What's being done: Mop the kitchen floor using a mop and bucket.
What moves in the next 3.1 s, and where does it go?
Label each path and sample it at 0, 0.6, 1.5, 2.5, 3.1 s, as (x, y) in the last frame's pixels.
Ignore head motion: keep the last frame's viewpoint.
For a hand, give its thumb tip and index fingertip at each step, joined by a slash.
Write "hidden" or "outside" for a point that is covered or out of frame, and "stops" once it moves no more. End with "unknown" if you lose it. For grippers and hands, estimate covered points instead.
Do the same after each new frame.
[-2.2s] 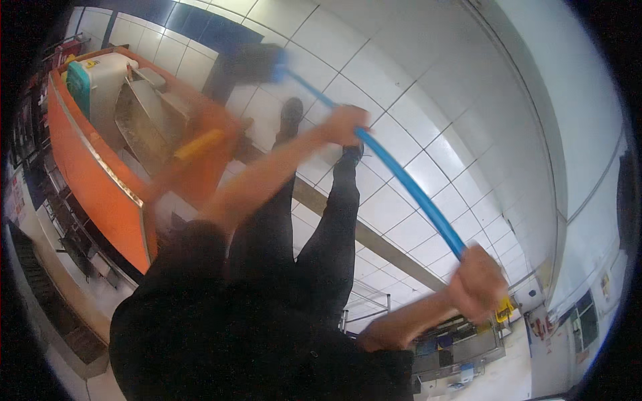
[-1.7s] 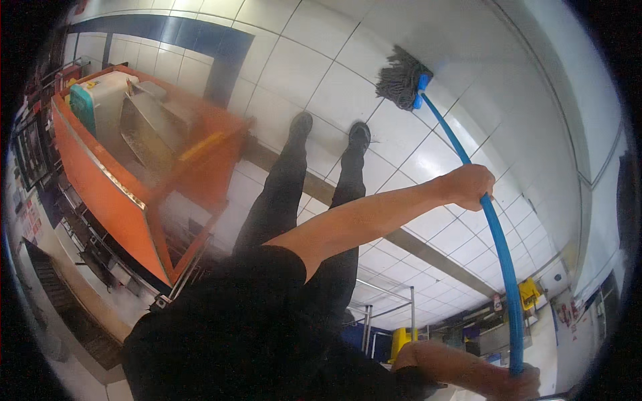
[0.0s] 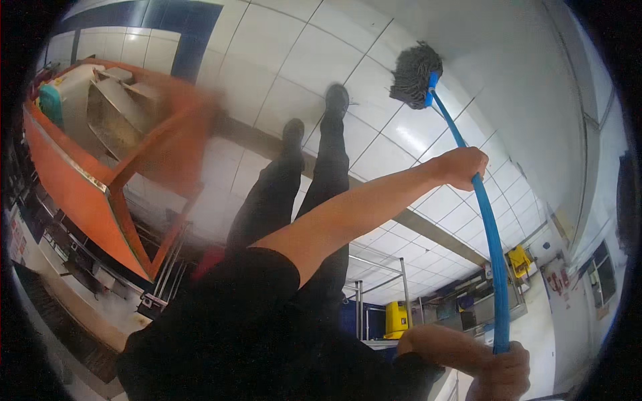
grey string mop with blue handle: (478, 188) (300, 193) (460, 259) (368, 228) (459, 248)
left hand: (477, 182)/(467, 180) (332, 172)/(321, 171) (454, 240)/(450, 236) (351, 182)/(347, 181) (446, 227)/(443, 223)
right hand: (494, 400)/(491, 397) outside (477, 378)/(471, 371) (422, 329)/(429, 327) (485, 334)/(484, 331)

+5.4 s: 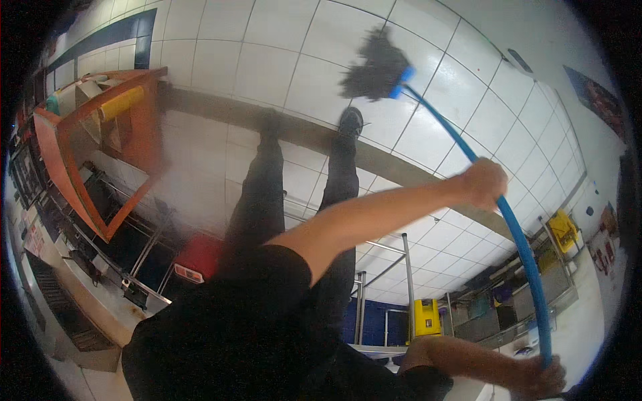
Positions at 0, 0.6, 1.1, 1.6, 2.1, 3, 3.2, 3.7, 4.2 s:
grey string mop with blue handle: (503, 206) (488, 214) (223, 159) (244, 160) (506, 259) (465, 213) (412, 179) (509, 219) (537, 234)
left hand: (492, 207)/(486, 198) (480, 216)/(470, 200) (273, 135)/(263, 135) (232, 131)/(228, 129) (493, 243)/(489, 239) (452, 202)/(447, 195) (383, 146)/(374, 142) (486, 205)/(486, 197) (520, 224)/(519, 221)

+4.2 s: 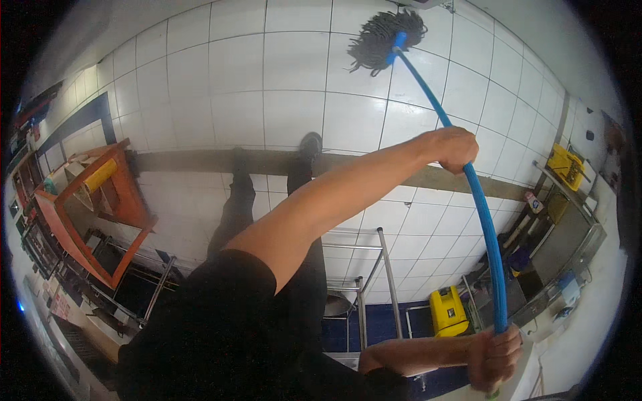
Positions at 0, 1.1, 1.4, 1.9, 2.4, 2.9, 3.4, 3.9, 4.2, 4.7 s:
grey string mop with blue handle: (469, 172) (479, 127) (474, 122) (264, 98) (120, 187) (153, 250) (138, 222) (115, 193) (127, 239) (177, 261)
left hand: (456, 170)/(453, 167) (465, 121)/(460, 115) (475, 123)/(467, 115) (335, 92)/(330, 90) (154, 161)/(155, 166) (179, 234)/(179, 237) (164, 194)/(166, 198) (139, 162)/(142, 166) (155, 209)/(156, 211) (196, 243)/(196, 244)
right hand: (494, 377)/(488, 375) (530, 329)/(519, 333) (497, 353)/(493, 345) unknown

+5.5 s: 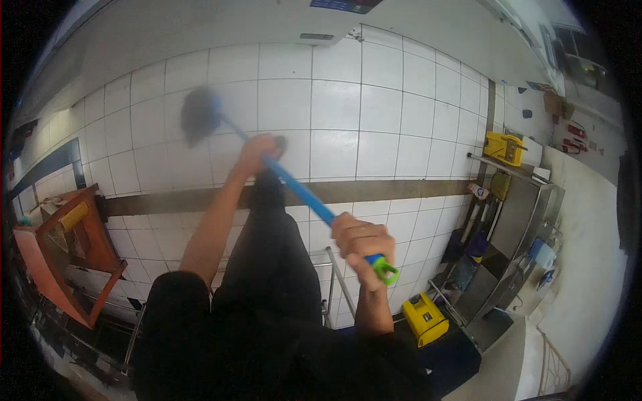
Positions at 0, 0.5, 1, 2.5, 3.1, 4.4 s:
grey string mop with blue handle: (272, 164) (445, 116) (444, 98) (495, 90) (497, 121) (412, 154)
left hand: (279, 152)/(267, 153) (438, 132)/(434, 129) (432, 113)/(429, 110) (474, 97)/(471, 95) (471, 129)/(469, 125) (379, 151)/(375, 150)
right hand: (349, 260)/(356, 262) (530, 174)/(523, 186) (556, 144)/(553, 153) (563, 129)/(560, 135) (555, 161)/(551, 165) (479, 167)/(476, 172)

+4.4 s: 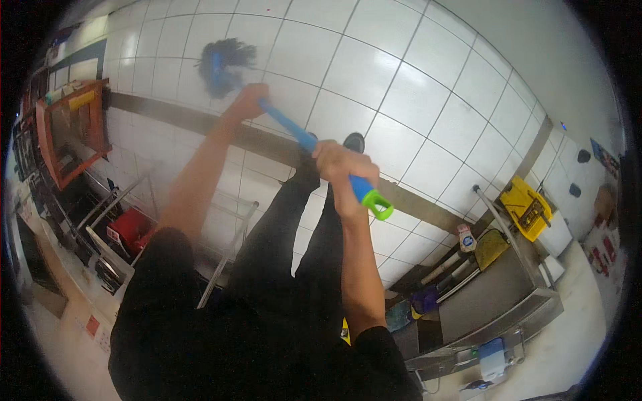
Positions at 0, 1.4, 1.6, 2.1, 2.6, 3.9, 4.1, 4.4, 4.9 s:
grey string mop with blue handle: (269, 108) (258, 63) (264, 70) (484, 226) (384, 180) (425, 245) (435, 252) (344, 201) (146, 132)
left hand: (281, 104)/(274, 100) (281, 70)/(276, 66) (282, 75)/(279, 70) (471, 228)/(471, 222) (391, 186)/(388, 181) (420, 235)/(421, 230) (427, 246)/(425, 241) (355, 201)/(352, 193) (165, 129)/(156, 118)
right hand: (346, 170)/(349, 181) (428, 174)/(382, 179) (425, 186)/(392, 193) outside outside outside/(463, 391) outside outside (154, 160)/(156, 161)

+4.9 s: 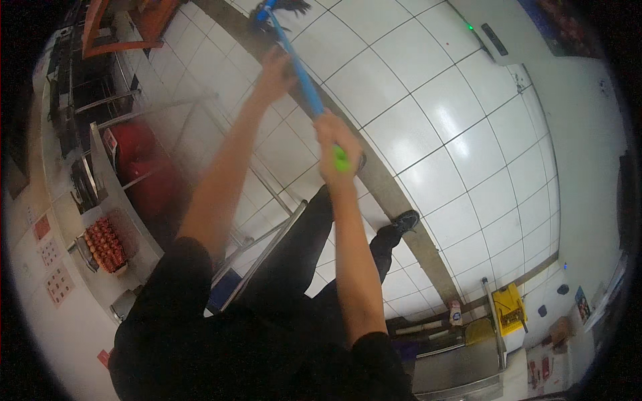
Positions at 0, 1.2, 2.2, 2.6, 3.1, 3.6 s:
grey string mop with blue handle: (299, 70) (368, 170) (374, 236) (374, 231) (260, 168) (390, 253)
left hand: (300, 79)/(300, 58) (373, 166)/(367, 163) (386, 225)/(383, 223) (385, 225)/(380, 224) (274, 164)/(269, 162) (386, 245)/(385, 240)
right hand: (331, 132)/(327, 133) (497, 344)/(484, 346) (459, 396)/(431, 376) (439, 378)/(437, 371) (308, 248)/(314, 240) outside/(445, 395)

